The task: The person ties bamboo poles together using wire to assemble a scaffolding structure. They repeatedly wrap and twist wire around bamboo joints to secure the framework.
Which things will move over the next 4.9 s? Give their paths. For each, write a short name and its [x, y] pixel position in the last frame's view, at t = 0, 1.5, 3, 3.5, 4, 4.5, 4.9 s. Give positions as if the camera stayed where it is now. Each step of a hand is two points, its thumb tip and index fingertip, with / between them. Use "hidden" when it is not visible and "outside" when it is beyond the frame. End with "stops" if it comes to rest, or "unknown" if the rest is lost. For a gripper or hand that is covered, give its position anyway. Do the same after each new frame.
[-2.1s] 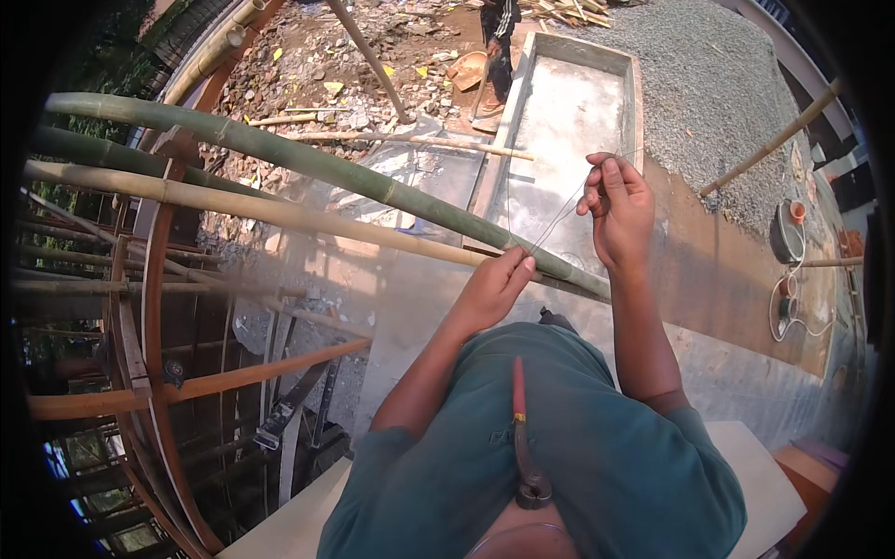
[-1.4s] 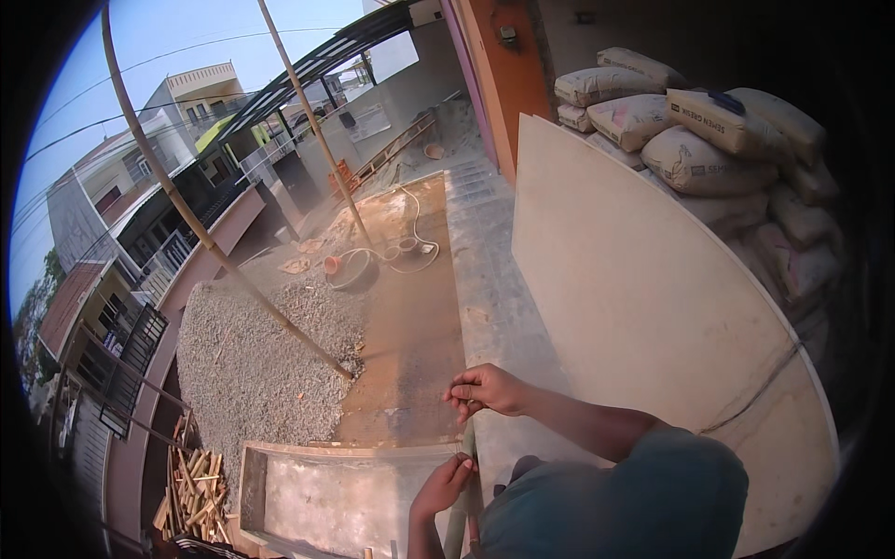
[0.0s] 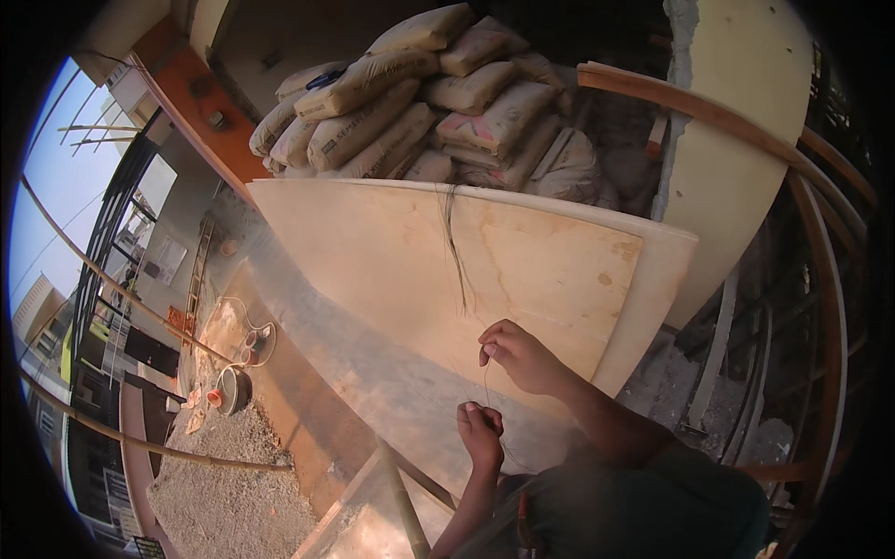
thin metal tie wire: [485, 383] [487, 408] [333, 534] [323, 490] [345, 495] [367, 499] [348, 490]
left hand: [472, 403]/[483, 409] [481, 414]/[514, 424] [360, 541]/[371, 534] [344, 505]/[364, 504] [343, 487]/[351, 489] [366, 505]/[377, 505] [358, 505]/[370, 504]
right hand: [488, 347]/[479, 350] [461, 397]/[449, 390] [291, 520]/[292, 524] [290, 461]/[290, 463] [304, 479]/[274, 478] [365, 485]/[367, 489] [339, 475]/[344, 477]

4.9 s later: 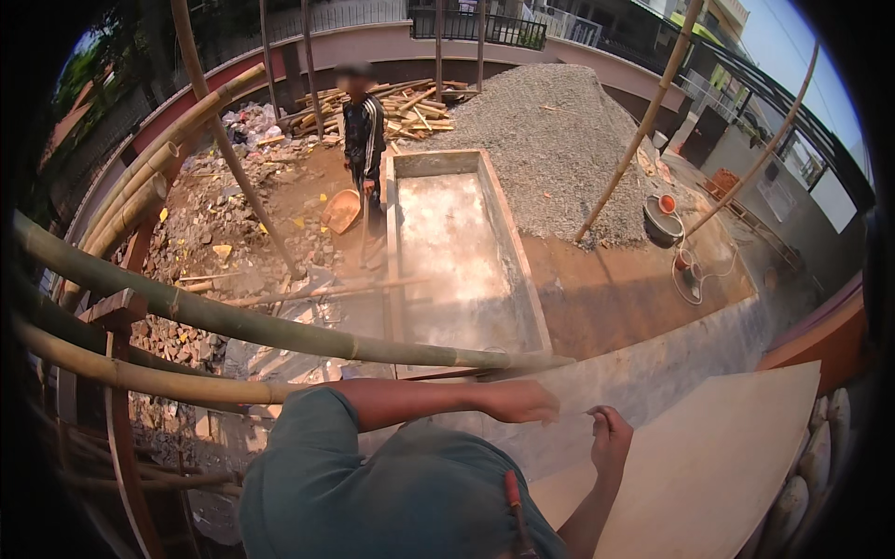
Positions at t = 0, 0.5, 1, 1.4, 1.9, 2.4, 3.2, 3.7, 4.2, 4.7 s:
thin metal tie wire: [573, 414] [535, 416] [525, 420] [523, 422] [527, 415] [559, 454] [578, 428] [613, 397] [515, 345] [522, 390]
left hand: [556, 420]/[545, 423] [544, 391]/[535, 397] [535, 394]/[520, 405] [532, 396]/[521, 402] [516, 412]/[507, 415] [522, 433]/[500, 433] [622, 387]/[614, 387] [548, 406]/[542, 404] [496, 345]/[506, 356] [490, 379]/[504, 380]
right hand: [591, 414]/[585, 414] [529, 441]/[524, 445] [535, 439]/[526, 442] [523, 443]/[519, 452] [556, 425]/[544, 430] [586, 476]/[569, 479] [599, 480]/[590, 476] [660, 410]/[648, 419] [554, 378]/[540, 359] [529, 425]/[523, 394]

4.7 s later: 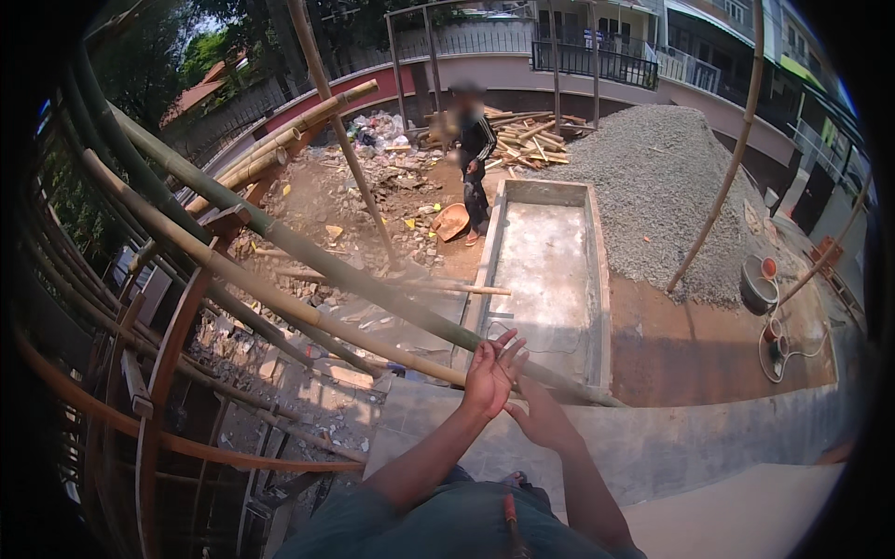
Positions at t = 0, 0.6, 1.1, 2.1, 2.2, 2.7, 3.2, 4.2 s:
thin metal tie wire: [515, 366] [497, 341] [484, 340] hidden hidden [521, 349] [488, 315] [518, 425]
left hand: [487, 344]/[499, 349] [474, 301]/[478, 292] [415, 296]/[439, 292] [469, 210]/[462, 218] [503, 224]/[495, 228] [527, 278]/[518, 298] [480, 248]/[474, 264] [535, 405]/[545, 415]
right hand: [510, 404]/[517, 373] [554, 386]/[542, 390] [540, 380]/[533, 372] [460, 458]/[453, 457] [453, 465]/[450, 461] outside unknown

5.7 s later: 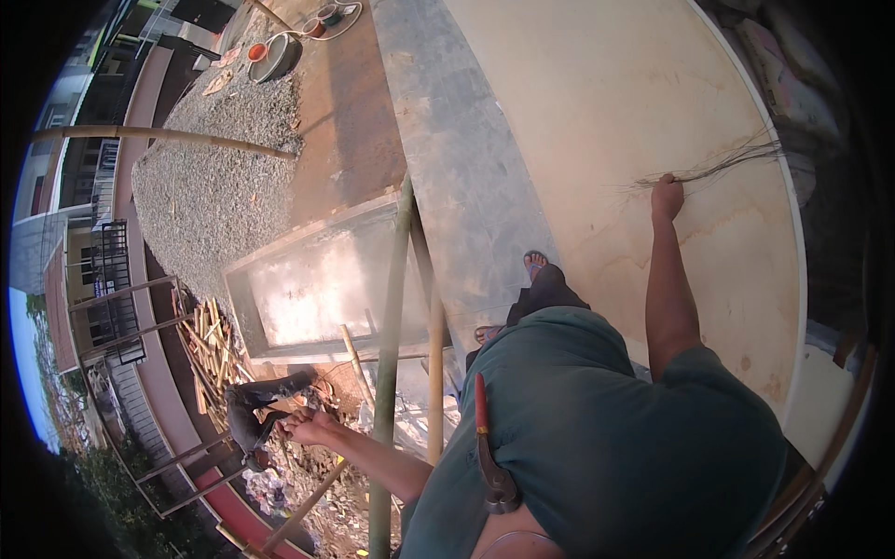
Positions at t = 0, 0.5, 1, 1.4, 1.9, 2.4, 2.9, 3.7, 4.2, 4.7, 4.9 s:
thin metal tie wire: [310, 405] [296, 350] [338, 354] [364, 347] [347, 337] [351, 315] [359, 324] [361, 312] [326, 304] [392, 362] [415, 365]
left hand: [282, 420]/[278, 419] [312, 362]/[302, 330] [339, 356]/[357, 329] [370, 336]/[370, 317] [335, 344]/[335, 308] [350, 310]/[363, 295] [354, 320]/[373, 319] [356, 307]/[375, 297] [359, 331]/[360, 327] [399, 376]/[405, 370] [406, 377]/[413, 370]
right hand: [668, 172]/[668, 182] [503, 205]/[498, 210] [341, 335]/[334, 332] [339, 346]/[336, 343] [334, 320]/[329, 319] [350, 313]/[343, 307] [355, 321]/[350, 318] [357, 319]/[351, 315] [308, 296]/[269, 284] [386, 347]/[389, 346] [421, 350]/[429, 353]

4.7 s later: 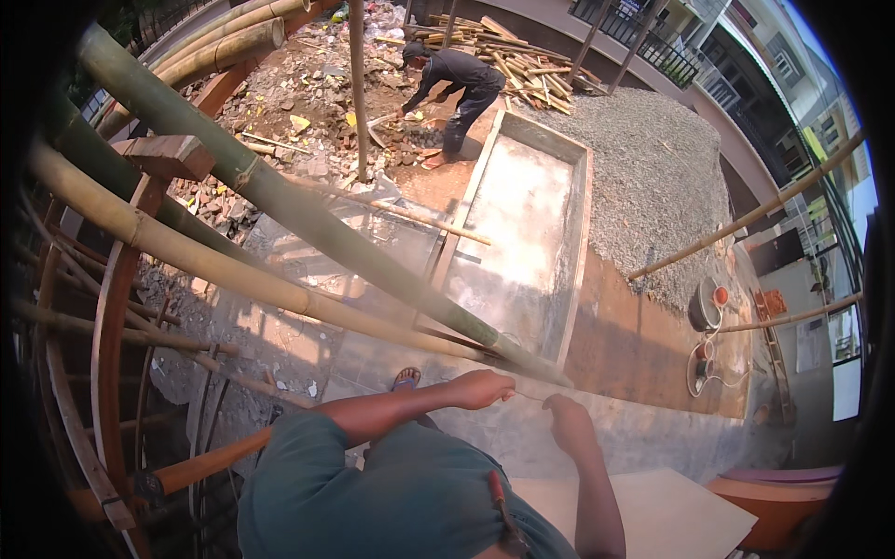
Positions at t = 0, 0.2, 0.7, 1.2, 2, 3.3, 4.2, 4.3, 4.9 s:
thin metal tie wire: [529, 397] [517, 418] [560, 408] [571, 431] [546, 420] [321, 381] [461, 405] [471, 395] [461, 391]
left hand: [513, 395]/[508, 395] [509, 403]/[507, 406] [543, 417]/[537, 417] [554, 430]/[548, 427] [523, 393]/[500, 396] [333, 384]/[321, 377] [442, 415]/[435, 418] [472, 427]/[464, 427] [460, 418]/[454, 424]
right hand: [551, 409]/[546, 407] [533, 440]/[524, 441] [579, 408]/[575, 408] [593, 433]/[589, 437] [569, 432]/[564, 435] [496, 384]/[500, 386] [493, 393]/[489, 395] [478, 372]/[478, 375] [466, 362]/[464, 363]

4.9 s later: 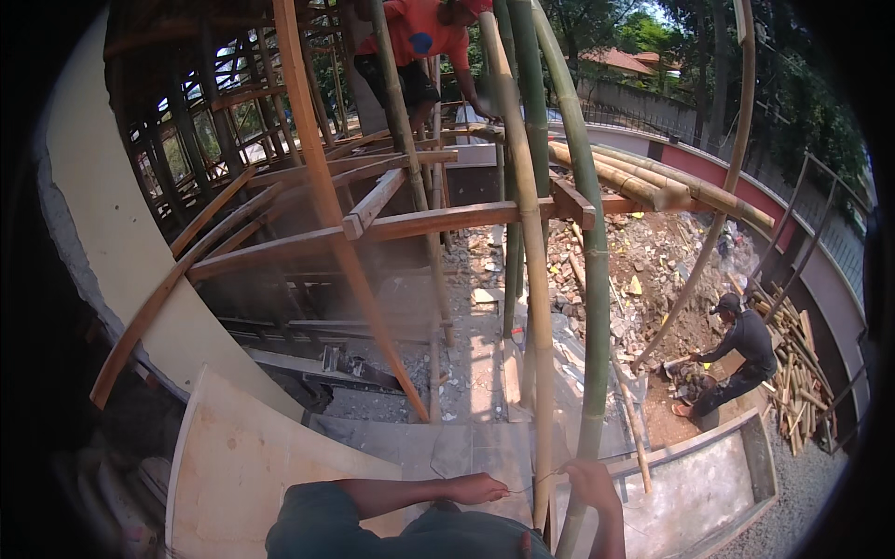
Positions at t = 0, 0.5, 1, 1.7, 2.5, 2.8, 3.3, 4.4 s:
thin metal tie wire: [534, 484] [527, 461] [520, 438] [513, 457] [516, 473] [507, 471] [508, 487] [527, 452]
left hand: [507, 495]/[496, 497] [521, 457]/[521, 460] [504, 429]/[504, 434] [497, 452]/[499, 449] [501, 474]/[504, 481] [497, 453]/[492, 463] [507, 457]/[501, 468] [519, 429]/[512, 440]
right hand: [564, 468]/[560, 472] [564, 458]/[557, 457] [536, 471]/[539, 474] [534, 468]/[528, 472] [529, 478]/[526, 476] [516, 497]/[514, 492] [519, 522]/[515, 522] [538, 489]/[530, 486]

